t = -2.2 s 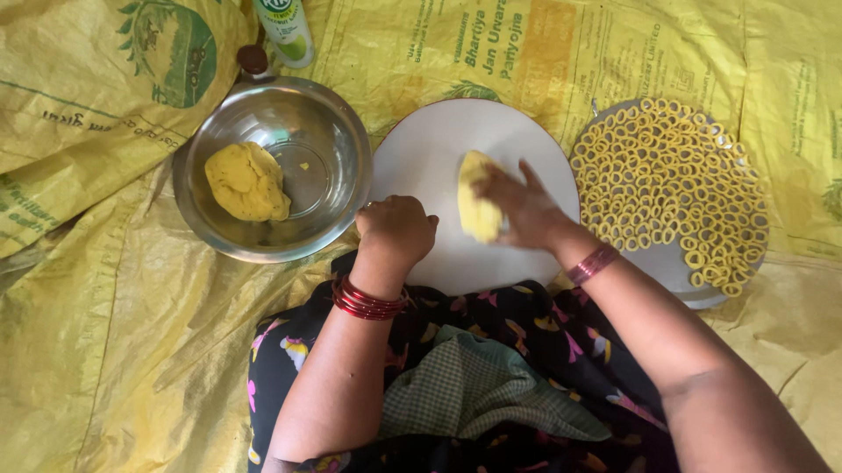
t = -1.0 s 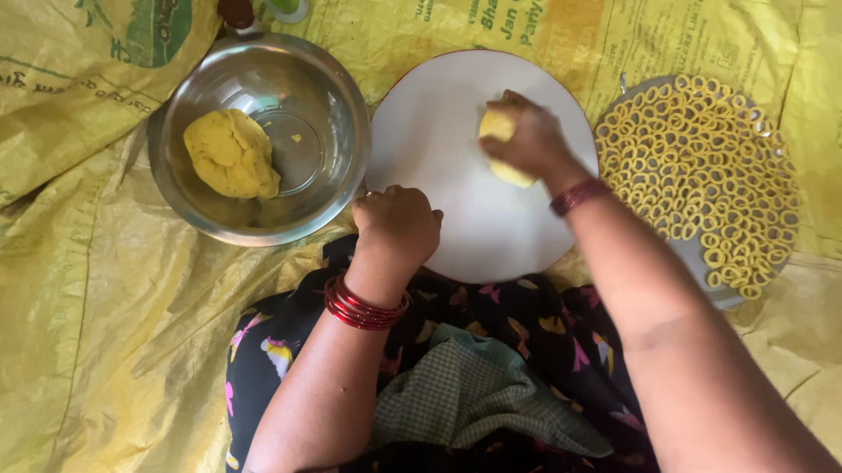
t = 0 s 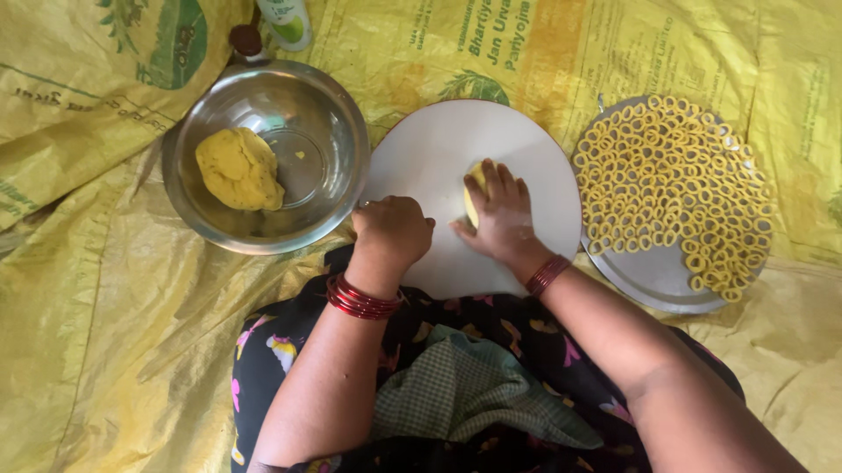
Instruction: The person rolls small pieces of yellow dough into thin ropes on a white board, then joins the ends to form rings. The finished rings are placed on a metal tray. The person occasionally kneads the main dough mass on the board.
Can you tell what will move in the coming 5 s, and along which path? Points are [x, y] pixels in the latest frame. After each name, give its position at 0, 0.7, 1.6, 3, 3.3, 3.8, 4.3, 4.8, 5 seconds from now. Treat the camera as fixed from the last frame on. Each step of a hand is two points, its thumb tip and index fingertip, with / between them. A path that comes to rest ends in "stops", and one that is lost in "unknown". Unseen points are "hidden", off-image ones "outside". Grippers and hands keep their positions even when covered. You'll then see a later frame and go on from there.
small yellow dough lump: [484, 196] [481, 170] [490, 207] [481, 203] [487, 221] [486, 182] [500, 158] [488, 199] [494, 222]
left hand: [432, 224]/[403, 223] [434, 223]/[408, 222] [429, 217]/[405, 215] [435, 271]/[430, 249] [433, 268]/[432, 244] [431, 271]/[428, 250] [430, 274]/[425, 259] [431, 267]/[426, 258] [422, 250]/[416, 245]
right hand: [455, 223]/[468, 176] [458, 184]/[470, 151] [450, 178]/[467, 149] [447, 197]/[454, 160] [456, 258]/[468, 204] [447, 179]/[469, 150] [488, 104]/[516, 73] [464, 223]/[477, 167] [462, 263]/[482, 199]

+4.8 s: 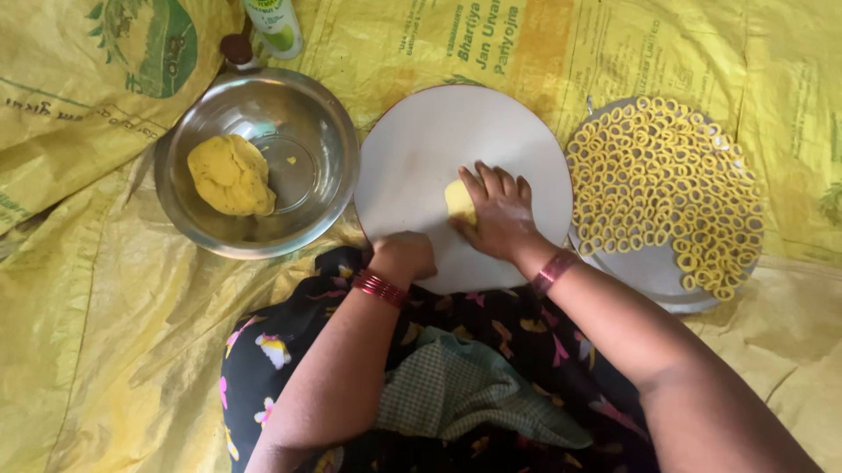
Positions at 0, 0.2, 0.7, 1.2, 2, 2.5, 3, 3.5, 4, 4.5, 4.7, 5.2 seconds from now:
small yellow dough lump: [476, 201] [482, 222] [485, 202] [503, 164] [488, 199] [499, 241] [495, 202] [496, 184] [507, 216] [525, 184] [486, 188] [483, 201]
left hand: [422, 269]/[417, 260] [412, 252]/[407, 247] [407, 248]/[370, 193] [403, 244]/[371, 199] [395, 232]/[368, 200] [395, 228]/[369, 196] [392, 232]/[371, 201] [390, 232]/[367, 198] [396, 228]/[391, 229] [397, 218]/[391, 219] [395, 216]/[388, 216] [401, 216]/[397, 214]
right hand: [453, 224]/[465, 169] [451, 264]/[469, 200] [457, 220]/[473, 183] [470, 219]/[499, 148] [452, 166]/[469, 129] [461, 288]/[475, 226] [461, 185]/[487, 150] [468, 133]/[493, 103] [460, 223]/[485, 197] [532, 149]/[515, 150] [505, 204]/[491, 174] [533, 123]/[531, 126]

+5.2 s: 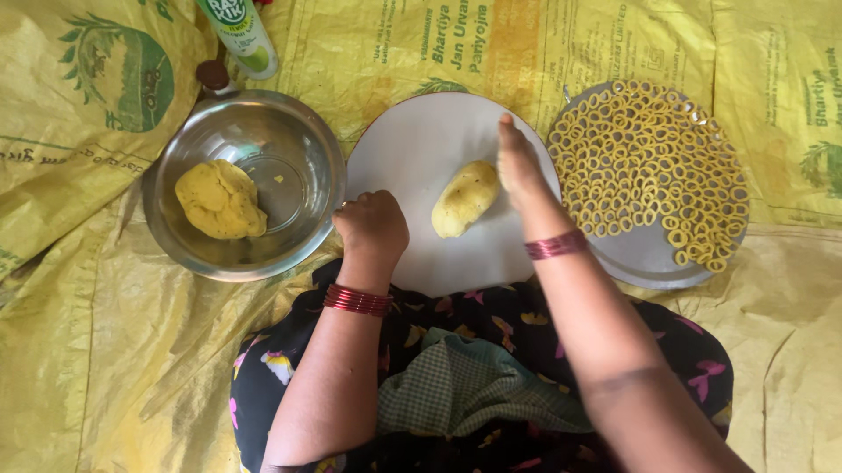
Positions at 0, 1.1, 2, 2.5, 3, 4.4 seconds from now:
small yellow dough lump: [466, 198] [479, 217] [478, 212] [481, 213] [472, 225] [475, 224]
left hand: [386, 222]/[383, 220] [471, 293]/[476, 232] [472, 284]/[473, 225] [473, 298]/[475, 233] [463, 296]/[473, 237] [454, 256]/[472, 232]
right hand: [507, 115]/[507, 117] [498, 164]/[499, 143] [466, 147]/[491, 116] [465, 152]/[474, 124] [470, 193]/[467, 172] [471, 194]/[474, 171]

